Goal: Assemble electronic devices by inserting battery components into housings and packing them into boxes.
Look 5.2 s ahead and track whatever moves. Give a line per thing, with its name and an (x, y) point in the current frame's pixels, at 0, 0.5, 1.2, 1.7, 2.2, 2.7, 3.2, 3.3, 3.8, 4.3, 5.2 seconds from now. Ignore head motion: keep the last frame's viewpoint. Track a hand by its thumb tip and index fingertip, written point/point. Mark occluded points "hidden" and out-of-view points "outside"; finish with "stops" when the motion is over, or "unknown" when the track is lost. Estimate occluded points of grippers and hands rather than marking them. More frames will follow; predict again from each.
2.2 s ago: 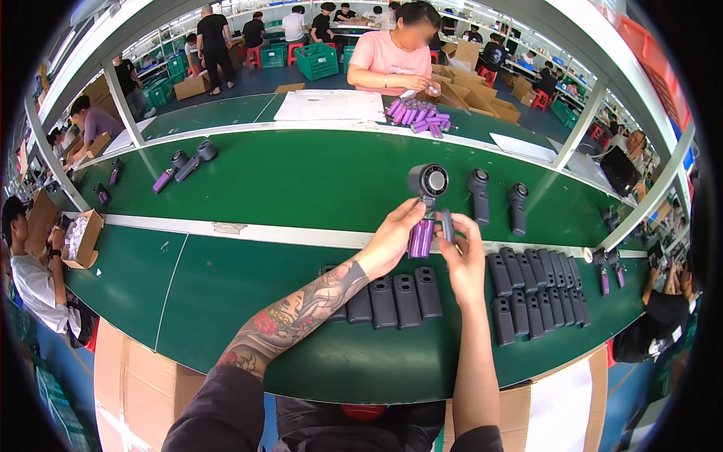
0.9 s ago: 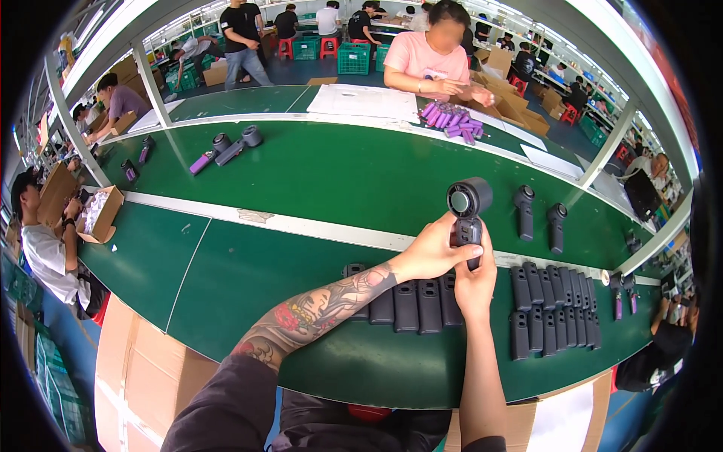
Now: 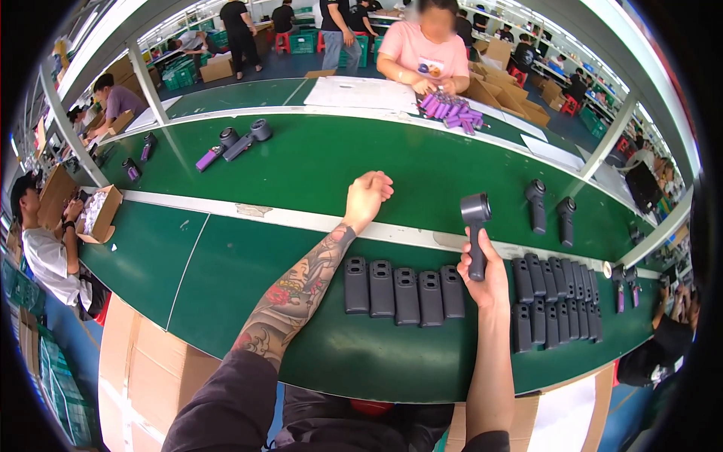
grey handheld fan: (476, 232) (473, 216) (587, 210) stops
grey handheld fan: (247, 139) (247, 139) (247, 139) (274, 136) (372, 138) (468, 200) (485, 209) (484, 203) (488, 211) (478, 212) (474, 227)
grey handheld fan: (217, 149) (217, 149) (217, 149) (217, 149) (217, 149) (217, 149) (217, 149) (217, 149) (217, 149) (217, 149) (292, 144)
grey plastic handle cover: (478, 253) (470, 230) hidden hidden hidden hidden hidden hidden hidden hidden hidden
grey plastic handle cover: (452, 292) (452, 292) (455, 247) (447, 240) (466, 237) (466, 225) (471, 233) (469, 229) (477, 233) (470, 232) (473, 241)
left hand: (377, 179)/(388, 185) (376, 177)/(385, 185) (323, 162)/(314, 145) (266, 152)/(254, 143) (350, 135)/(370, 137) (435, 191)/(444, 195) (454, 209)/(462, 203) (459, 213)/(467, 204) (463, 236)/(468, 208) (464, 239)/(459, 217) (279, 167)/(267, 155)
right hand: (483, 232)/(469, 229) (473, 238)/(463, 226) (455, 254)/(460, 235) (447, 252)/(451, 233) (457, 250)/(462, 228) (449, 245)/(464, 221) (453, 240)/(470, 214) (453, 241)/(469, 211) (450, 246)/(473, 211) (449, 245)/(465, 219) (469, 237)/(454, 232)

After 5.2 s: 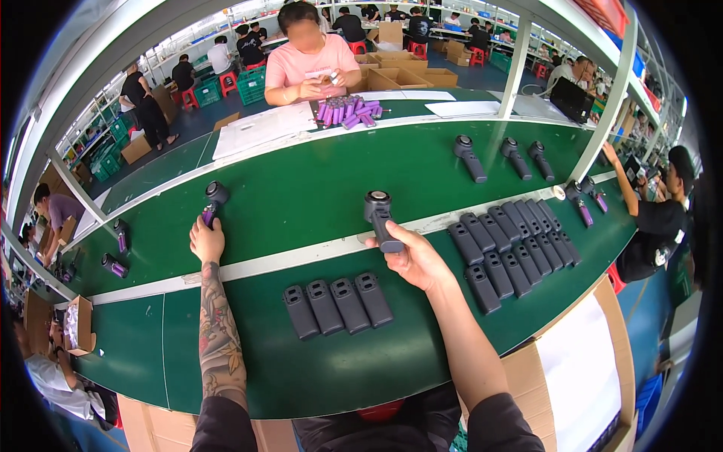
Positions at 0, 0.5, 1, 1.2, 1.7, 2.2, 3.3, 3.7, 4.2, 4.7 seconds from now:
grey handheld fan: (382, 220) (484, 184) stops
grey handheld fan: (212, 203) (237, 199) (247, 178) (269, 185) (351, 201) (348, 204) (359, 215) (394, 218) (420, 190) (420, 190)
grey plastic handle cover: (374, 299) (374, 299) (382, 261) (382, 249) (380, 227) (371, 228) (373, 227) (393, 230) hidden hidden
left hand: (214, 225)/(201, 218) (242, 215)/(237, 214) (252, 168)/(263, 163) (275, 175)/(287, 171) (347, 201)/(363, 190) (368, 216)/(370, 195) (380, 235)/(371, 215) (315, 244)/(320, 235) (365, 312)/(371, 284) (201, 245)/(183, 238)
right hand: (392, 229)/(378, 229) (391, 237)/(404, 214) (380, 266)/(379, 245) (390, 254)/(387, 233) (375, 238)/(383, 205) (374, 239)/(377, 204) (377, 245)/(378, 209) (396, 220)/(382, 227) (387, 238)/(386, 222) (381, 265)/(379, 246)

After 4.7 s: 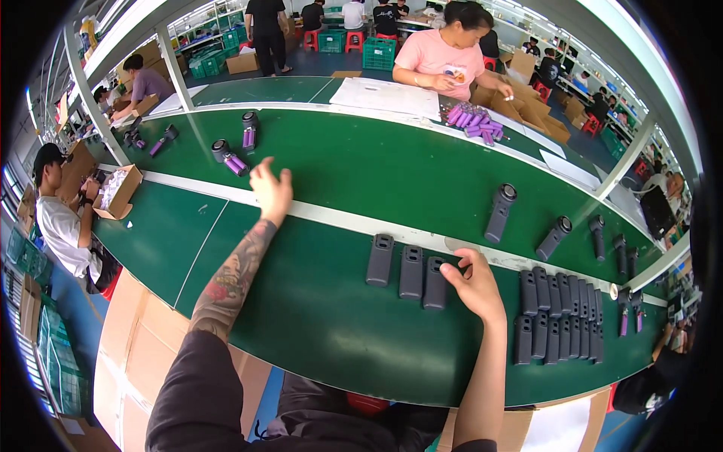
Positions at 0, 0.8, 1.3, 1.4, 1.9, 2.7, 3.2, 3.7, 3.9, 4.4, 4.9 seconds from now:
grey handheld fan: (230, 157) (247, 139) (448, 192) (465, 205) (482, 218) (487, 236) (476, 224) (464, 220) (463, 218) (472, 233) (517, 215)
grey plastic handle cover: (435, 282) (461, 252) (496, 243) (503, 243) (506, 248) (500, 257) (492, 248) (477, 242) (479, 243) (502, 255) hidden
left hand: (285, 173)/(271, 159) (256, 162)/(250, 158) (429, 180)/(438, 184) (441, 193)/(453, 197) (457, 218)/(467, 209) (466, 257)/(478, 225) (467, 245)/(472, 215) (471, 255)/(469, 228) (468, 255)/(471, 230) (388, 170)/(387, 164) (335, 158)/(313, 146)
right hand: (451, 274)/(457, 256) (450, 263)/(454, 242) (465, 249)/(474, 231) (461, 252)/(472, 230) (461, 248)/(479, 225) (482, 245)/(475, 233) (463, 254)/(471, 226) (455, 261)/(471, 221) (455, 260)/(471, 222) (482, 252)/(466, 243) (488, 249)/(495, 238)

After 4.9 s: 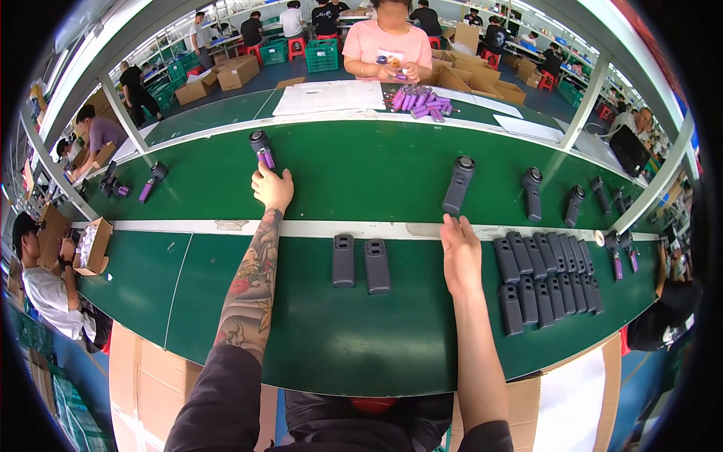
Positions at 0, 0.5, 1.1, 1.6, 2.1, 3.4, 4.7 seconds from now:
grey handheld fan: (263, 151) (272, 149) (354, 171) (412, 197) (410, 209) (502, 167) (502, 167)
grey handheld fan: (152, 182) (152, 182) (152, 182) (152, 182) (152, 182) (152, 182) (224, 153)
grey plastic handle cover: (377, 267) (394, 248) (425, 224) (438, 226) (431, 232) hidden hidden
grey plastic handle cover: (343, 260) (343, 260) (343, 260) (343, 260) (343, 260) (343, 260) (373, 246)
left hand: (286, 170)/(263, 163) (285, 167)/(269, 167) (341, 161)/(365, 159) (404, 204)/(417, 195) (415, 227)/(418, 201) (331, 187)/(338, 181) (241, 165)/(242, 165)
right hand: (452, 227)/(458, 214) (384, 272)/(382, 239) (405, 240)/(409, 215) (412, 237)/(425, 206) (407, 242)/(425, 203) (391, 246)/(404, 215) (374, 264)/(374, 238)

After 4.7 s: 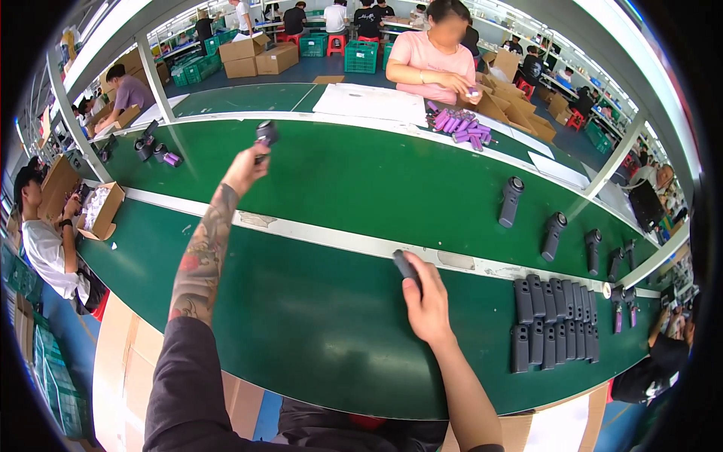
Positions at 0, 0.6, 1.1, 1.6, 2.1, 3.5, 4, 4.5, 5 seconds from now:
grey handheld fan: (263, 142) (439, 230) (446, 234) (443, 242) (450, 244) (498, 195) stops
grey plastic handle cover: (407, 269) (450, 254) (447, 260) (448, 264) (450, 265) hidden hidden hidden hidden
left hand: (271, 155)/(272, 155) (425, 223)/(436, 224) (442, 243)/(450, 228) (445, 266)/(451, 235) (443, 247)/(449, 246) (426, 240)/(435, 241) (413, 225)/(421, 227) (410, 220)/(414, 219) (412, 219)/(414, 219)
right hand: (401, 286)/(407, 260) (444, 269)/(457, 244) (441, 268)/(456, 240) (436, 277)/(451, 242) (446, 265)/(452, 245) (549, 341)/(556, 325) unknown

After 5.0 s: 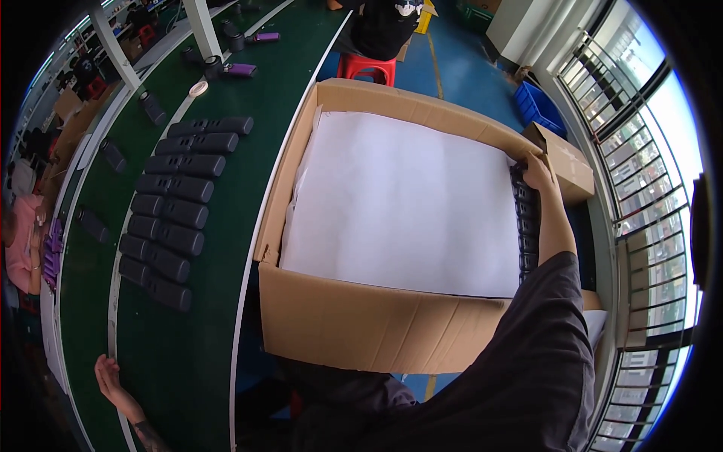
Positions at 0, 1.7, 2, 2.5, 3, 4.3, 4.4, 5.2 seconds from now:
bunch of grey handle covers: (520, 175) (528, 188) (529, 206) (531, 202) (530, 228) (536, 251) (537, 253) (539, 274)
right hand: (532, 170)/(522, 162) (532, 194)/(533, 175) (539, 217)/(536, 202) (538, 217)/(536, 196) (535, 242)/(534, 221) (537, 260)/(537, 238) (536, 261)/(536, 237) (543, 279)/(537, 260)

